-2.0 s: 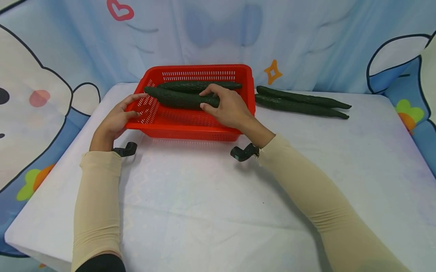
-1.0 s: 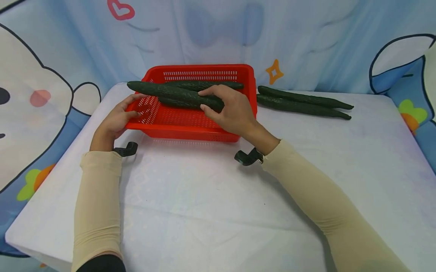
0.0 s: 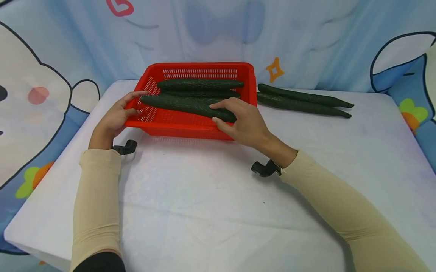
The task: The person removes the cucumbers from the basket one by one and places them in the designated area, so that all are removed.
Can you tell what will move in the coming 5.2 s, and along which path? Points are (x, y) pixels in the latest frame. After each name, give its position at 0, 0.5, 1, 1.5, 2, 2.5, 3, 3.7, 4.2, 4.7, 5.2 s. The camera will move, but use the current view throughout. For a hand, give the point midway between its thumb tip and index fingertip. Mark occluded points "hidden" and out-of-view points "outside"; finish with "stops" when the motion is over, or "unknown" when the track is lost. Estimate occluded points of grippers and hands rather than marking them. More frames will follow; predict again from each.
long dark green cucumber: (191, 107) (195, 109) (195, 107) (209, 102) (242, 86) (307, 72) (324, 85) (314, 95) (301, 104) (300, 109) (300, 112)
right hand: (225, 115) (229, 119) (233, 119) (250, 111) (293, 94) (343, 79) (353, 85) (338, 95) (323, 102) (325, 111) (326, 116)

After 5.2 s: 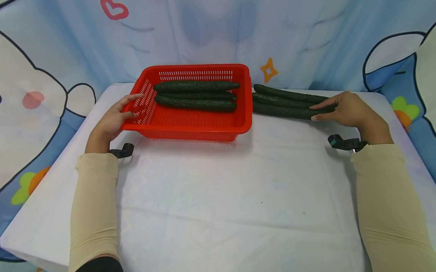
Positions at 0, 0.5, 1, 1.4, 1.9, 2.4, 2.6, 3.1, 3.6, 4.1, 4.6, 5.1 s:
right hand: (321, 115) (319, 116) (319, 116) (319, 116) (320, 113) (316, 108) (315, 107) (289, 102) (251, 109) (233, 116) stops

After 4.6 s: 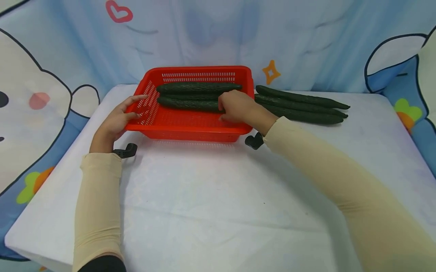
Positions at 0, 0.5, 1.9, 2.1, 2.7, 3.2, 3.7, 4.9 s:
long dark green cucumber: (198, 105) (198, 105) (198, 114) (198, 114) (199, 112) (201, 111) (203, 107) (204, 104)
right hand: (232, 116) (234, 117) (233, 119) (232, 118) (228, 116) (220, 114) (221, 108) (222, 106)

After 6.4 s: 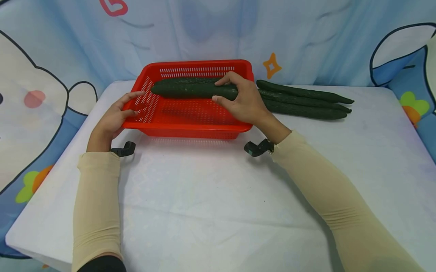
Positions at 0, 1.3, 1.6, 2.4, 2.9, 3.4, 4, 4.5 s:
long dark green cucumber: (199, 90) (200, 89) (202, 84) (206, 78) (206, 79) (207, 81) (208, 86) (216, 88)
right hand: (227, 93) (237, 97) (240, 95) (248, 94) (249, 96) (251, 98) (253, 103) (258, 106)

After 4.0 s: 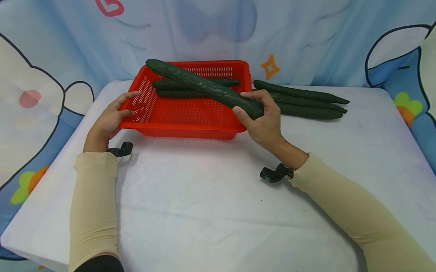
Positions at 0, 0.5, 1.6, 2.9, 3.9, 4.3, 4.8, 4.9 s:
long dark green cucumber: (205, 87) (213, 88) (215, 99) (274, 89) (340, 79) (329, 91) (309, 98) (307, 100)
right hand: (250, 104) (255, 107) (258, 108) (317, 87) (387, 73) (372, 86) (341, 95) (337, 96)

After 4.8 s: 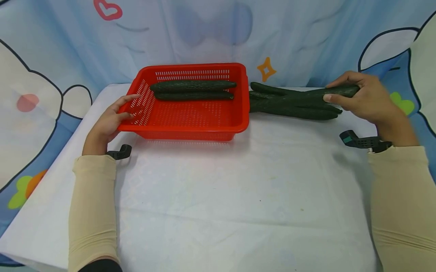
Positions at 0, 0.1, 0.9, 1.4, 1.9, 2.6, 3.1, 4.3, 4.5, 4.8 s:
long dark green cucumber: (305, 99) (302, 101) (297, 111) (295, 114) (295, 116) (294, 117) (293, 118) (294, 122) stops
right hand: (335, 96) (332, 97) (327, 107) (326, 115) (325, 117) (323, 120) (322, 121) (316, 108) (312, 109) (307, 111)

